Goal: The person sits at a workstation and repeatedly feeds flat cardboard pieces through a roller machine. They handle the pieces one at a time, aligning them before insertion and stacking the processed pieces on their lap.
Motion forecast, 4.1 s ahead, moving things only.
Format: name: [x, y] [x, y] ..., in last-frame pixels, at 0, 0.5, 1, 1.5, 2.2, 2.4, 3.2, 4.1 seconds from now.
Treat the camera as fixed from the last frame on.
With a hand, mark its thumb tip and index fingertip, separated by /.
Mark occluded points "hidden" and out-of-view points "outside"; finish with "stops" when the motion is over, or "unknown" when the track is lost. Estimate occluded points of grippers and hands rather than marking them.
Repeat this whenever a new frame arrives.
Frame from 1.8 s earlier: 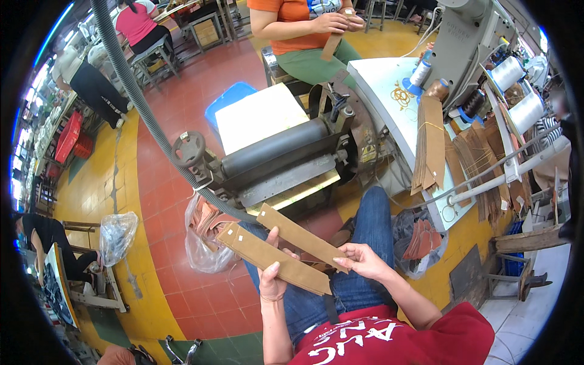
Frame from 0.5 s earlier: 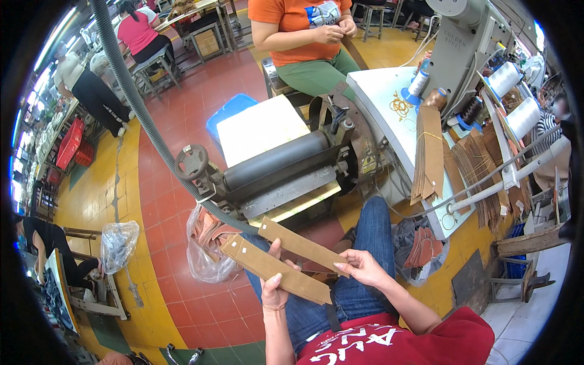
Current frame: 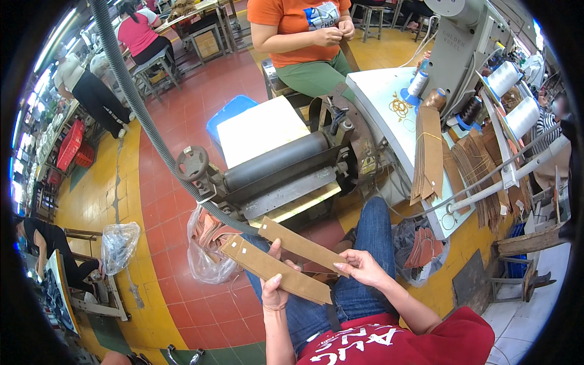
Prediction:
stack of brown cardboard strips: [276, 270] [277, 269] [286, 245] [289, 260] [290, 251] [292, 256] [298, 251] [294, 257]
brown cardboard strip: [304, 246] [305, 245] [312, 233] [300, 203] [260, 141] [260, 141] hidden hidden
brown cardboard strip: hidden hidden hidden hidden [302, 233] [314, 216] [268, 137] hidden
left hand: [280, 279]/[276, 243] [280, 278]/[278, 241] [292, 246]/[291, 219] [287, 256]/[294, 243] [296, 243]/[297, 235] [295, 250]/[299, 243] [308, 250]/[307, 241] [300, 254]/[301, 243]
right hand: [337, 265]/[335, 263] [338, 264]/[335, 262] [343, 258]/[340, 256] [313, 209]/[308, 208] [329, 249]/[331, 244] [331, 227]/[332, 226] [328, 266]/[332, 262] [321, 200]/[324, 196]

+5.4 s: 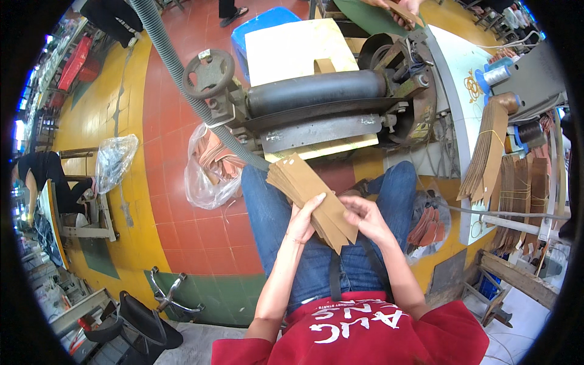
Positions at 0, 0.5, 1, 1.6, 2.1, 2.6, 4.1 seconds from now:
brown cardboard strip: hidden [350, 161] [301, 64] [301, 64] [301, 64] [301, 64] hidden
brown cardboard strip: hidden hidden hidden [352, 158] [319, 60] [319, 60] hidden
left hand: [321, 196]/[320, 187] [308, 197]/[321, 186] [325, 198]/[324, 188] [314, 193]/[325, 185] [323, 193]/[324, 183] [327, 194]/[326, 181] [320, 188]/[323, 175]
right hand: [344, 208]/[342, 197] [356, 172]/[353, 171] [354, 180]/[346, 178] [355, 178]/[352, 179] [350, 187]/[346, 180] [351, 212]/[354, 206] [353, 192]/[352, 192]

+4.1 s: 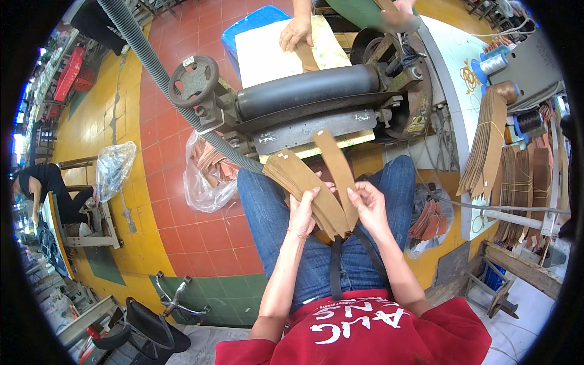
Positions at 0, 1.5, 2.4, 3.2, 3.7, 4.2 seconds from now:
brown cardboard strip: hidden [345, 137] [311, 58] hidden hidden hidden
brown cardboard strip: hidden hidden [341, 132] [320, 41] hidden hidden
brown cardboard strip: hidden hidden hidden [337, 132] [306, 58] hidden
brown cardboard strip: hidden hidden hidden hidden [326, 184] [340, 140]
right hand: [350, 191]/[350, 190] [355, 135]/[351, 135] [358, 140]/[350, 139] [353, 139]/[347, 143] [348, 205]/[347, 202] [354, 139]/[350, 135]

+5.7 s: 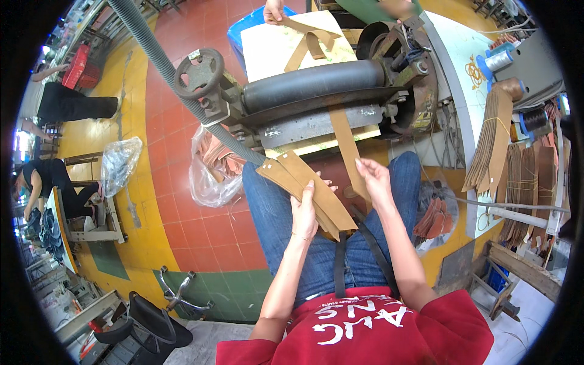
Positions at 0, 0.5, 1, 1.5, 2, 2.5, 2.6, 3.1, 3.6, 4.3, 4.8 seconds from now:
stack of brown cardboard strips: [308, 193] [298, 192] [307, 198] [314, 192] [318, 195] [305, 168] [306, 165] [312, 166] [313, 172] [314, 196] [315, 189]
brown cardboard strip: [349, 151] [314, 50] [314, 50] hidden hidden hidden hidden hidden hidden hidden hidden
brown cardboard strip: hidden [315, 184] [348, 128] [304, 47] [304, 47] [304, 47] [304, 47] hidden hidden hidden hidden
brown cardboard strip: hidden hidden hidden hidden hidden [325, 180] [329, 176] [337, 174] [346, 160] [301, 38] [301, 38]
left hand: [313, 181]/[318, 173] [318, 179]/[319, 175] [305, 186]/[322, 174] [316, 180]/[330, 172] [317, 185]/[336, 177] [324, 163]/[336, 160] [325, 162]/[334, 158] [332, 163]/[336, 156] [331, 168]/[332, 157] [311, 188]/[334, 180] [320, 181]/[331, 177]
right hand: [357, 162]/[355, 162] [346, 206]/[342, 202] [359, 131]/[353, 130] [352, 196]/[341, 201] [350, 197]/[341, 197] [350, 195]/[348, 196] [352, 189]/[350, 190] [352, 198]/[348, 199] [357, 183]/[352, 183] [343, 167]/[337, 169] [340, 200]/[336, 198]

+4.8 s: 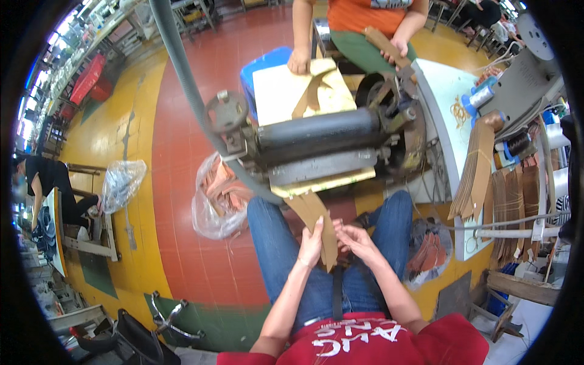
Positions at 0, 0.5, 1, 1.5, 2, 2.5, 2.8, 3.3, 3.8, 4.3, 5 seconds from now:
stack of brown cardboard strips: [316, 224] [309, 202] [316, 226] [314, 210] [310, 223] hidden hidden hidden hidden hidden hidden
brown cardboard strip: hidden [332, 196] [336, 168] [325, 91] [325, 91] hidden hidden hidden hidden hidden hidden
brown cardboard strip: hidden hidden hidden [335, 196] [344, 170] [320, 89] [320, 89] hidden hidden hidden hidden
brown cardboard strip: hidden hidden hidden hidden hidden [321, 220] [332, 199] [333, 165] [322, 93] [327, 94] [334, 96]
left hand: [321, 217]/[330, 214] [322, 198]/[328, 192] [310, 216]/[325, 212] [327, 207]/[331, 202] [317, 214]/[325, 208] [318, 211]/[331, 204] [323, 204]/[331, 195] [329, 226]/[332, 219] [319, 230]/[321, 224] [312, 227]/[317, 222] [303, 221]/[309, 217]
right hand: [338, 234]/[334, 233] [345, 215]/[342, 216] [349, 175]/[341, 179] [345, 229]/[344, 231] [349, 184]/[344, 189] [342, 238]/[334, 238] [345, 224]/[341, 226] [344, 178]/[339, 176] [346, 236]/[340, 237] [324, 108]/[325, 106] [326, 104]/[325, 99]

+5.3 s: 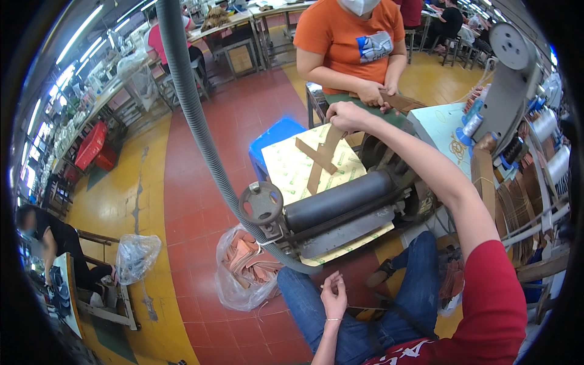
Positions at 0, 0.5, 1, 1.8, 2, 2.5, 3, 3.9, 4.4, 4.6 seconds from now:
brown cardboard strip: [332, 139] [399, 315] [422, 310] [434, 289] [429, 295] [419, 304] [411, 298] [427, 94] [445, 127] [445, 127]
left hand: [342, 278]/[337, 271] [396, 289]/[399, 276] [417, 323]/[416, 312] [406, 340]/[408, 331] [409, 339]/[410, 338] [403, 342]/[404, 336] [396, 313]/[358, 296] [336, 279]/[320, 259] [351, 306]/[345, 291] [359, 295]/[353, 280]
right hand: [335, 124]/[332, 121] [425, 282]/[407, 275] [442, 283]/[432, 282] [463, 244]/[457, 242] [454, 251]/[448, 249] [439, 264]/[433, 262] [426, 274]/[426, 259] [435, 115]/[437, 108] [461, 174]/[481, 160] [462, 205]/[487, 187]

